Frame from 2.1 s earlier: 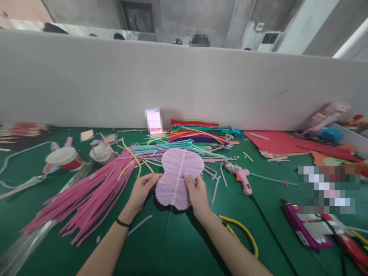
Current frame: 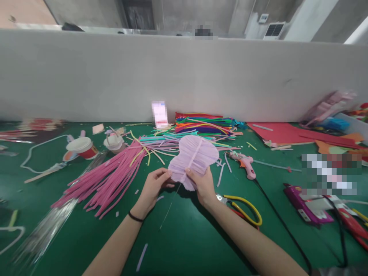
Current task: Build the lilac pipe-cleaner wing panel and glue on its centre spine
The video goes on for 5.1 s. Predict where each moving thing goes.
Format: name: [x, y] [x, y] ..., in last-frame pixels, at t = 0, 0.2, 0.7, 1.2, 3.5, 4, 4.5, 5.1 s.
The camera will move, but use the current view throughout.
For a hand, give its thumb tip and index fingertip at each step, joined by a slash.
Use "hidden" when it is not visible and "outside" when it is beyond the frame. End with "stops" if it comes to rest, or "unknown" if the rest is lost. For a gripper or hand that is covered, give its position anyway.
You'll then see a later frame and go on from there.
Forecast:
lilac pipe-cleaner wing panel: [193, 161] [193, 160] [194, 160] [179, 166] [183, 180] stops
lilac pipe cleaners: hidden hidden hidden hidden hidden hidden [184, 140] [174, 146]
left hand: [174, 173]/[172, 176] [176, 175]/[174, 177] [174, 172]/[174, 173] [175, 174]/[174, 166] [171, 172]/[170, 173] [179, 142]/[183, 139] [177, 140]/[177, 141] [172, 144]/[173, 147]
right hand: [188, 169]/[197, 159] [189, 169]/[198, 159] [188, 170]/[197, 159] [214, 166]/[211, 166] unknown

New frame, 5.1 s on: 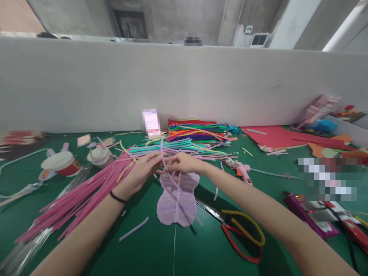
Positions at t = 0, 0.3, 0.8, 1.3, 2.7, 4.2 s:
lilac pipe cleaners: [164, 163] [127, 193] [129, 218] stops
lilac pipe cleaners: hidden hidden hidden [206, 172] [211, 178] [134, 215]
left hand: [164, 158]/[165, 160] [151, 169]/[148, 168] [168, 160]/[169, 156] [177, 166]/[178, 160] [169, 162]/[170, 157] [166, 159]/[164, 156]
right hand: [164, 171]/[168, 175] [182, 158]/[185, 156] [186, 157]/[188, 154] [199, 176]/[199, 174] [239, 196]/[242, 193] [185, 156]/[186, 153]

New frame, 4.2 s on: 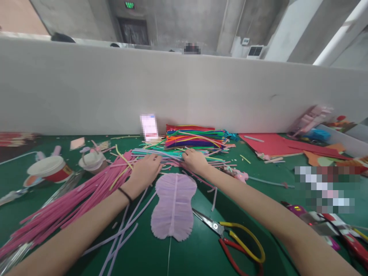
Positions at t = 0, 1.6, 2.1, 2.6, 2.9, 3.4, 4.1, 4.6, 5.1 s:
left hand: [162, 166]/[161, 162] [172, 162]/[172, 151] [136, 192]/[141, 192] unknown

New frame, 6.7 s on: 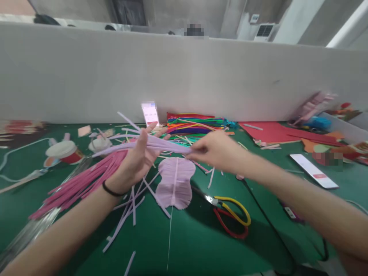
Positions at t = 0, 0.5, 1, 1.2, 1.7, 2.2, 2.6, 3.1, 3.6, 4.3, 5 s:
bunch of lilac pipe cleaners: [151, 144] [128, 190] [129, 191] [132, 160] stops
small bunch of lilac pipe cleaners: hidden hidden hidden hidden hidden hidden hidden hidden hidden [256, 112] [149, 169]
bunch of teal pipe cleaners: [168, 140] [168, 140] [168, 140] [168, 140] [168, 140] [172, 137] [175, 137] [176, 136] [170, 143] stops
left hand: [150, 130]/[163, 129] [143, 172]/[134, 174] [144, 162]/[145, 154] [173, 148]/[176, 147] [202, 141]/[199, 138] [202, 139]/[199, 138] [202, 134]/[198, 137] [201, 135]/[199, 137] [195, 140]/[195, 140] [196, 140]/[196, 140] [156, 156]/[160, 161]
right hand: [186, 157]/[193, 160] [186, 175]/[189, 181] [215, 146]/[213, 145] [217, 140]/[214, 141] [210, 138]/[209, 141] [206, 141]/[208, 142] [209, 139]/[207, 133] [203, 143]/[202, 143] [212, 140]/[211, 142] [294, 99]/[305, 98] [173, 204]/[174, 198]

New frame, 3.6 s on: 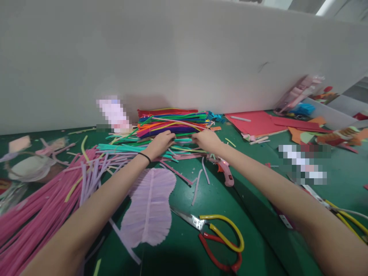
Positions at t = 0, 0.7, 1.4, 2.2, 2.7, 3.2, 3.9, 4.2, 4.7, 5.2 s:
pink hot glue gun: [225, 169] [225, 169] [225, 169] [225, 169] [225, 165] [200, 167] [204, 172] [208, 170] [203, 174] [203, 176]
small bunch of lilac pipe cleaners: hidden [246, 106] [93, 210] [87, 224] hidden hidden hidden hidden hidden hidden
left hand: [175, 142]/[175, 143] [176, 143]/[176, 142] [102, 188]/[112, 192] [72, 213]/[78, 198] [146, 207]/[151, 201] [134, 183]/[143, 178] [176, 182]/[173, 183] [181, 176]/[176, 179] [184, 179]/[186, 172] [189, 185]/[189, 188]
right hand: [196, 141]/[194, 142] [307, 84]/[317, 81] [133, 264]/[140, 242] [200, 184]/[207, 185] [220, 169]/[232, 168] [199, 181]/[208, 167] [207, 187]/[211, 174] [211, 186]/[215, 171] [202, 193]/[207, 185] [201, 194]/[202, 185]

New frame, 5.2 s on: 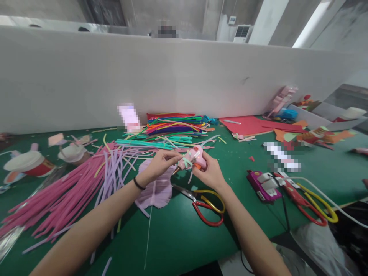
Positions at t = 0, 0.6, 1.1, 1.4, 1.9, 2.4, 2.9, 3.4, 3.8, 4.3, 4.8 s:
pink hot glue gun: [195, 157] [208, 151] [206, 152] [204, 154] [202, 157] [197, 158] [195, 160] [192, 163] [199, 160] [208, 166] [208, 166]
left hand: [184, 158]/[185, 164] [177, 157]/[179, 158] [193, 158]/[192, 156] [192, 159]/[189, 158] [187, 158]/[188, 159] [180, 159]/[182, 158] [174, 148]/[167, 143] [158, 134]/[158, 132] [178, 124]/[177, 121] [218, 150]/[220, 132] [208, 141]/[212, 139]
right hand: [193, 168]/[195, 164] [204, 160]/[210, 156] [205, 160]/[211, 155] [202, 162]/[209, 158] [199, 165]/[202, 163] [195, 165]/[199, 167] [195, 166]/[199, 166] [193, 171]/[197, 172] [198, 169]/[202, 170] [206, 176]/[210, 177] [206, 177]/[209, 177]

